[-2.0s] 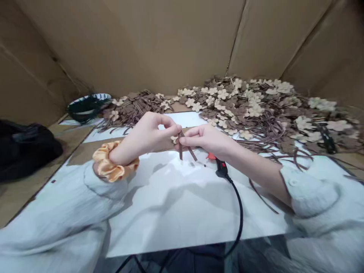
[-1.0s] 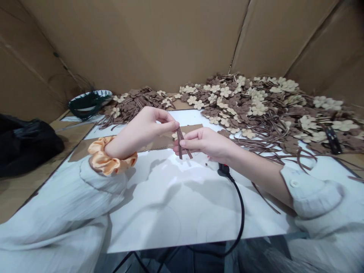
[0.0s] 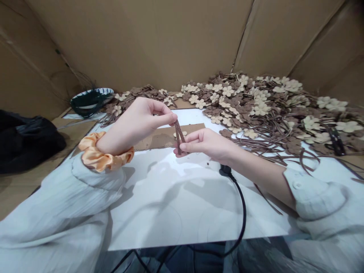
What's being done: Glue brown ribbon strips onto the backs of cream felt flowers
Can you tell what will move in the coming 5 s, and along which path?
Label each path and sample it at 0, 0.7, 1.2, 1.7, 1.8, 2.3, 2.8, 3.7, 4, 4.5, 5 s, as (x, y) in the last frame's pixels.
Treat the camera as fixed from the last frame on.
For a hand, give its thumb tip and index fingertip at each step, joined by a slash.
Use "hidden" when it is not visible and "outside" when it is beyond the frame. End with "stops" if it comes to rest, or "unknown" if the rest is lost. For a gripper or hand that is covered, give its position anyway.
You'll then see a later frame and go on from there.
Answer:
folded brown ribbon strip: (179, 135) (186, 139) (187, 139) (190, 136) (190, 137) (190, 138) (191, 135) (204, 154) (203, 158) (201, 158) (202, 161)
cream felt flower: (180, 136) (180, 136) (180, 136) (180, 136) (180, 136) (180, 136) (180, 136) (179, 139) (179, 140) (183, 148) (187, 158)
left hand: (177, 117)/(174, 127) (183, 121)/(179, 132) (183, 121)/(180, 131) (182, 119)/(182, 127) (184, 122)/(183, 131) (181, 123)/(183, 132) (183, 120)/(184, 127) (173, 138)/(176, 137) (175, 139)/(175, 138) (178, 146)/(181, 145) (183, 156)/(186, 157)
right hand: (178, 149)/(175, 151) (182, 129)/(181, 139) (182, 129)/(182, 138) (185, 130)/(186, 135) (184, 131)/(186, 136) (182, 131)/(182, 134) (188, 125)/(191, 129) (198, 148)/(200, 149) (196, 153)/(198, 155) (198, 159)/(196, 163) (198, 162)/(195, 166)

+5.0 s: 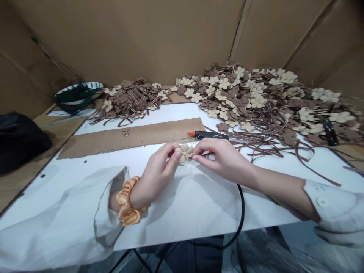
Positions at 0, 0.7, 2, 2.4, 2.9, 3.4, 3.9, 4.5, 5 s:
folded brown ribbon strip: (200, 155) (200, 156) (202, 155) (202, 158) (203, 159) (198, 158) (196, 159) (198, 163) (197, 158)
left hand: (181, 151)/(184, 153) (186, 156)/(187, 158) (187, 156)/(190, 157) (190, 157)/(191, 156) (190, 159)/(189, 162) (189, 160)/(188, 163) (187, 158)/(185, 163) (188, 159)/(187, 165) (188, 153)/(188, 162)
right hand: (196, 157)/(194, 161) (196, 156)/(194, 163) (195, 157)/(198, 156) (195, 158)/(194, 149) (194, 161)/(192, 151) (193, 159)/(192, 156) (196, 153)/(194, 152) (191, 160)/(190, 161) (191, 153)/(192, 154)

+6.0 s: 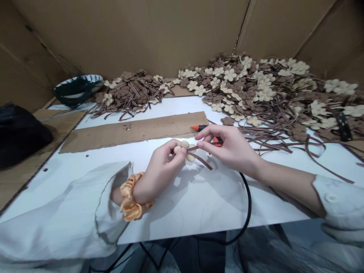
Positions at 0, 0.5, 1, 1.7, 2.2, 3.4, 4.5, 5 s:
folded brown ribbon strip: (198, 153) (191, 151) (188, 143) (195, 143) (195, 146) (196, 147) (191, 138) (191, 136)
cream felt flower: (185, 149) (178, 146) (177, 141) (185, 143) (185, 148) (180, 146) (174, 141) (173, 139)
left hand: (187, 149)/(184, 158) (178, 147)/(175, 156) (179, 136)/(178, 147) (188, 147)/(183, 150) (189, 149)/(184, 157) (184, 146)/(176, 153) (177, 141)/(174, 147) (177, 140)/(172, 147)
right hand: (199, 144)/(196, 142) (209, 128)/(205, 131) (200, 148)/(193, 140) (199, 160)/(197, 165) (205, 134)/(206, 128) (199, 150)/(197, 137) (205, 133)/(203, 130) (207, 133)/(207, 130)

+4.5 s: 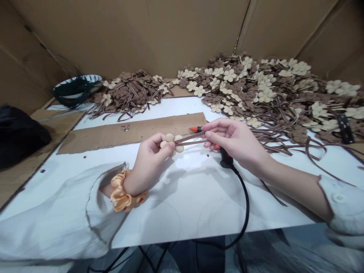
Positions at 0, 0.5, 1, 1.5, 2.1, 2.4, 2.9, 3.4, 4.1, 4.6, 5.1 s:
folded brown ribbon strip: (189, 140) (189, 138) (189, 139) (187, 138) (187, 138) (185, 138) (185, 138) (146, 101) hidden hidden hidden
cream felt flower: (172, 143) (171, 141) (171, 143) (169, 141) (168, 140) (168, 139) (168, 140) (130, 102) hidden hidden hidden
black and orange glue gun: (220, 142) (220, 142) (220, 142) (220, 142) (220, 142) (220, 142) (220, 142) (216, 140) (217, 137) (220, 133) (219, 134)
left hand: (175, 142)/(171, 149) (175, 142)/(170, 149) (175, 142)/(168, 150) (174, 141)/(168, 149) (173, 140)/(168, 147) (172, 139)/(166, 148) (171, 141)/(164, 149) (132, 104)/(133, 109) (101, 88)/(103, 92) (102, 95)/(102, 92) (104, 98)/(102, 93)
right hand: (203, 135)/(201, 132) (205, 135)/(205, 132) (208, 137)/(202, 137) (204, 136)/(197, 131) (204, 140)/(197, 131) (204, 141)/(196, 130) (203, 141)/(196, 133) (220, 141)/(232, 151) (219, 146)/(233, 153) (222, 146)/(235, 153) (220, 147)/(231, 154)

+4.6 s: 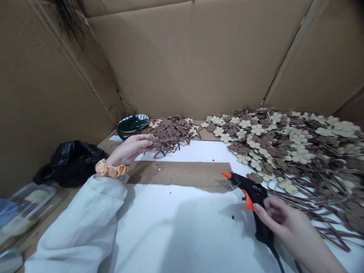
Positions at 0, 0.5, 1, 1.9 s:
left hand: (156, 143)/(156, 140) (156, 144)/(155, 139) (152, 143)/(150, 138) (152, 139)/(149, 134)
right hand: (253, 207)/(269, 219) (251, 208)/(265, 219) (251, 205)/(263, 217) (248, 201)/(260, 213)

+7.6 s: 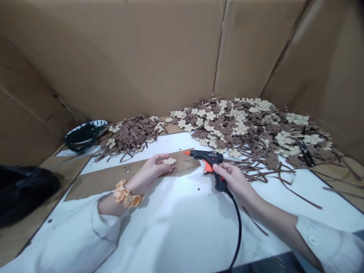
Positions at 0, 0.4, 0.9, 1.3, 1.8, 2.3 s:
cream felt flower: (169, 161) (176, 167) (176, 169) (177, 170) stops
black and orange glue gun: (212, 162) (210, 165) (210, 170) stops
left hand: (173, 165)/(171, 155) (179, 169)/(175, 162) (179, 172)/(178, 161) (180, 173)/(178, 163) (177, 172)/(178, 164) (178, 174)/(179, 166)
right hand: (213, 165)/(214, 174) (210, 171)/(213, 177) (208, 175)/(212, 179) (208, 177)/(212, 181) stops

